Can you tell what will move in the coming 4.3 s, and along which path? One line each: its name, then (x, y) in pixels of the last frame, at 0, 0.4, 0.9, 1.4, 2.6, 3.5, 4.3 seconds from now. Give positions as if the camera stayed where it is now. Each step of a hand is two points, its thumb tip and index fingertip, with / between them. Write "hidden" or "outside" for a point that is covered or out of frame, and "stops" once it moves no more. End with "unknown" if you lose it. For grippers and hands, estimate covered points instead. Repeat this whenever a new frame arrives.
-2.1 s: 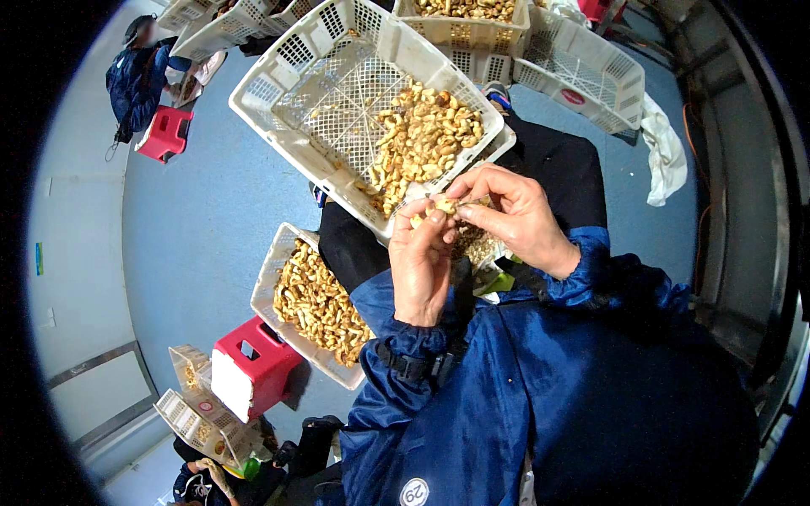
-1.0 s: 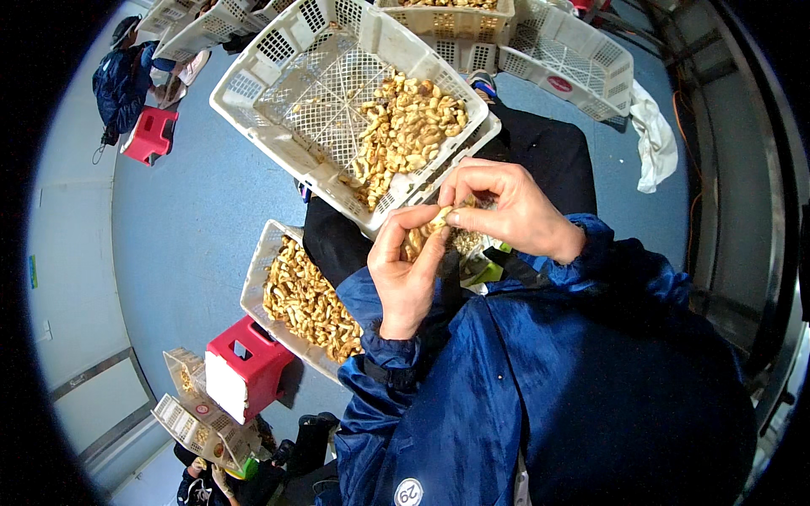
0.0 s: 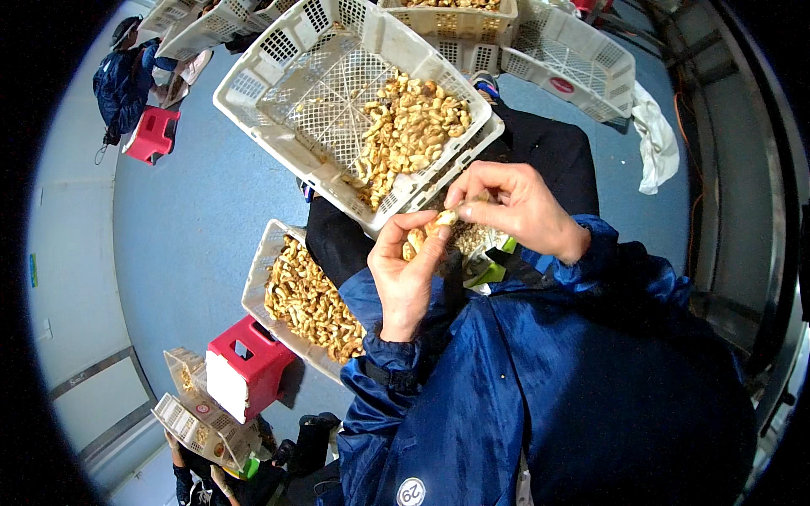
small handful of ginger pieces: (430, 230) (434, 229) (445, 219) (430, 230) (400, 261) (433, 239) (445, 233)
left hand: (442, 230)/(433, 218) (444, 236)/(432, 224) (444, 232)/(437, 213) (444, 234)/(438, 220) (398, 264)/(394, 225) (443, 239)/(431, 214) (436, 241)/(447, 228)
right hand: (462, 213)/(477, 216) (462, 214)/(468, 216) (461, 223)/(471, 219) (462, 216)/(465, 214) (483, 213)/(487, 209) (454, 235)/(461, 228) (464, 226)/(469, 224)

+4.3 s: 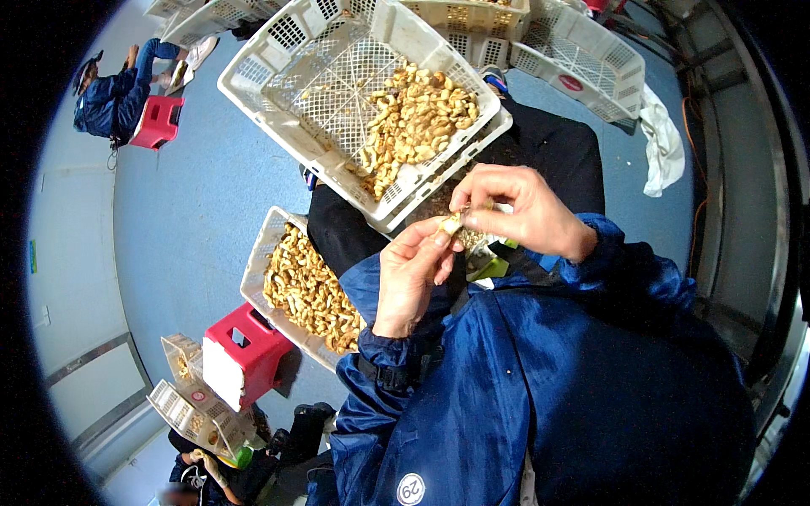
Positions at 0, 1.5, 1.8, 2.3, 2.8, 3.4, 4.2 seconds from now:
small handful of ginger pieces: (451, 224) (451, 229) (438, 232) (428, 241) (361, 289) (438, 207) (450, 222)
left hand: (441, 232)/(452, 219) (445, 232)/(451, 218) (452, 233)/(448, 218) (432, 244)/(423, 224) (348, 290)/(337, 259) (433, 222)/(435, 198) (447, 226)/(453, 217)
right hand: (471, 217)/(476, 216) (470, 230)/(470, 224) (465, 228)/(471, 223) (471, 209)/(471, 211) (487, 209)/(492, 204) (458, 251)/(461, 243) (469, 224)/(476, 217)

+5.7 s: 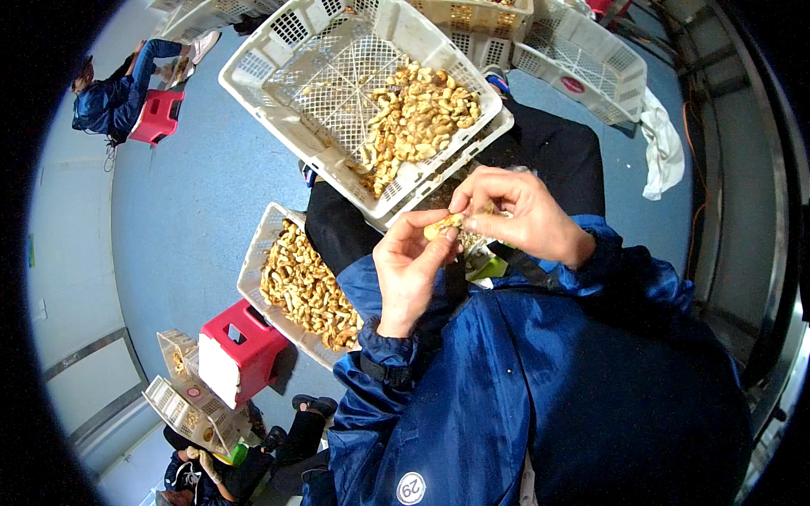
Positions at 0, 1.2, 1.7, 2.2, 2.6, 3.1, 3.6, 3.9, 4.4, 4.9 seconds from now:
small handful of ginger pieces: hidden hidden hidden (388, 136) (392, 145) (442, 230) (465, 238) (467, 236) (456, 257) (457, 247)
left hand: (452, 233)/(447, 215) (373, 134)/(366, 144) (403, 108)/(392, 108) (374, 123)/(383, 117) (399, 148)/(407, 130) (447, 228)/(449, 208) (470, 237)/(472, 225) (478, 234)/(474, 222) (449, 233)/(472, 241) (464, 245)/(472, 240)
right hand: (470, 220)/(490, 220) (504, 188)/(513, 184) (501, 177)/(511, 175) (499, 179)/(509, 176) (504, 180)/(514, 179) (481, 217)/(485, 211) (499, 226)/(499, 220) (500, 233)/(511, 231) (482, 237)/(492, 241) (486, 231)/(488, 227)

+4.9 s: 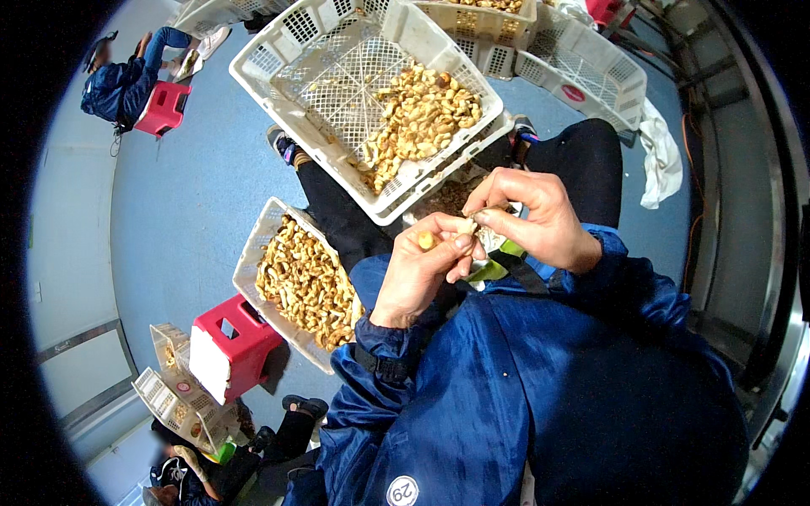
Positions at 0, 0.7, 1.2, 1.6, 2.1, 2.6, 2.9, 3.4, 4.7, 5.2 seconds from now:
small handful of ginger pieces: (456, 234) (320, 300) (386, 229) (449, 231) (443, 222) (445, 234) (445, 236) (447, 233) (296, 309) (429, 220)
small peeling blade: hidden hidden hidden hidden (463, 215) hidden hidden hidden hidden (488, 211)
left hand: (463, 232)/(471, 228) (332, 290)/(336, 281) (380, 234)/(392, 204) (456, 232)/(454, 204) (446, 228)/(443, 213) (456, 238)/(452, 224) (456, 240)/(449, 226) (455, 234)/(448, 218) (317, 287)/(305, 274) (430, 228)/(432, 202)
right hand: (485, 218)/(488, 214) (486, 234)/(485, 226) (487, 224)/(498, 219) (470, 220)/(478, 215) (470, 225)/(484, 220) (467, 226)/(481, 225) (466, 222)/(478, 220) (470, 233)/(488, 228) (483, 221)/(500, 218) (479, 220)/(491, 217)

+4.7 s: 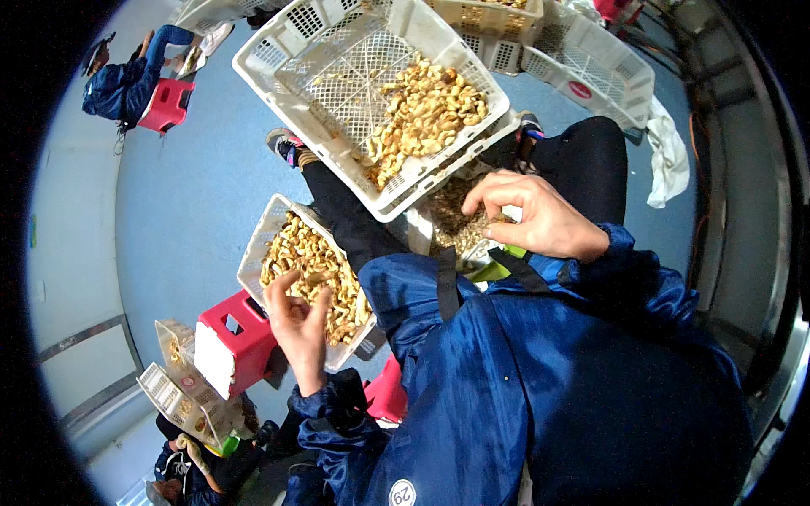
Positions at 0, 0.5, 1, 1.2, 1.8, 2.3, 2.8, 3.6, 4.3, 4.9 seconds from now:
small handful of ginger pieces: (300, 307) (435, 219) (446, 228) (451, 231) (367, 238) hidden hidden hidden hidden hidden
small handful of ginger pieces: hidden hidden hidden hidden hidden hidden hidden hidden (383, 114) (429, 190)
small peeling blade: hidden (495, 210) (499, 208) (500, 208) (503, 206) (506, 206) (513, 179) hidden hidden hidden
left hand: (320, 285)/(309, 272) (436, 227)/(438, 200) (458, 234)/(452, 213) (461, 238)/(448, 220) (359, 245)/(358, 225) (375, 183)/(373, 175) (401, 124)/(388, 131) (462, 103)/(452, 83) (370, 98)/(386, 93) (400, 165)/(423, 151)
right hand: (490, 220)/(507, 218) (486, 220)/(498, 217) (469, 226)/(483, 223) (473, 217)/(478, 215) (492, 214)/(501, 209) (500, 213)/(503, 205) (506, 185)/(509, 184) (501, 189)/(507, 186) (496, 186)/(506, 183) (486, 189)/(491, 186)

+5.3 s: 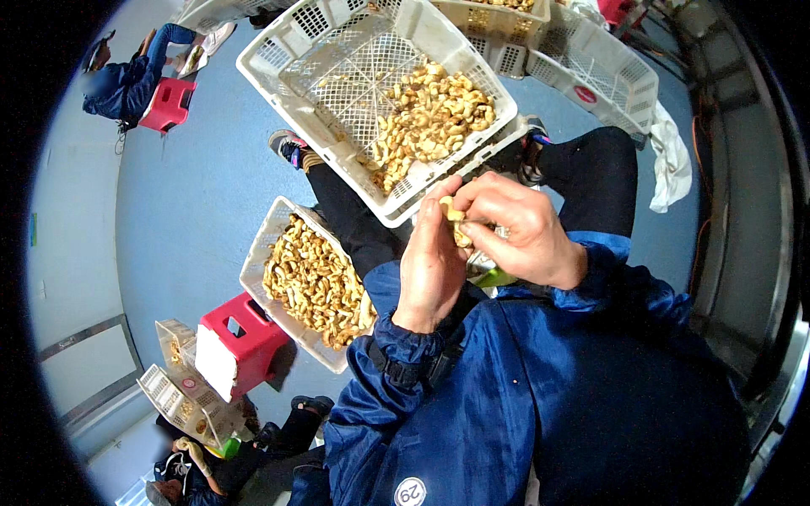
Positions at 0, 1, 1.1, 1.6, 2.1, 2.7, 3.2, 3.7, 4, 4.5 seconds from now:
small handful of ginger pieces: (456, 221) (377, 263) (407, 248) (351, 257) (423, 239) (451, 227) (452, 233) (452, 231) (455, 233) (457, 236)
small peeling blade: hidden (500, 213) (505, 219) (504, 225) (500, 225) (485, 220) hidden hidden hidden hidden
left hand: (428, 199)/(460, 179) (370, 268)/(375, 245) (405, 251)/(409, 227) (348, 266)/(345, 235) (432, 249)/(428, 212) (443, 235)/(442, 213) (439, 240)/(437, 217) (451, 243)/(436, 217) (455, 246)/(443, 222) (458, 249)/(447, 226)
right hand: (473, 223)/(471, 214) (489, 223)/(493, 215) (491, 229)/(497, 222) (492, 237)/(495, 232) (488, 236)/(492, 233) (479, 230)/(492, 226) (478, 241)/(488, 237) (479, 233)/(495, 232) stops

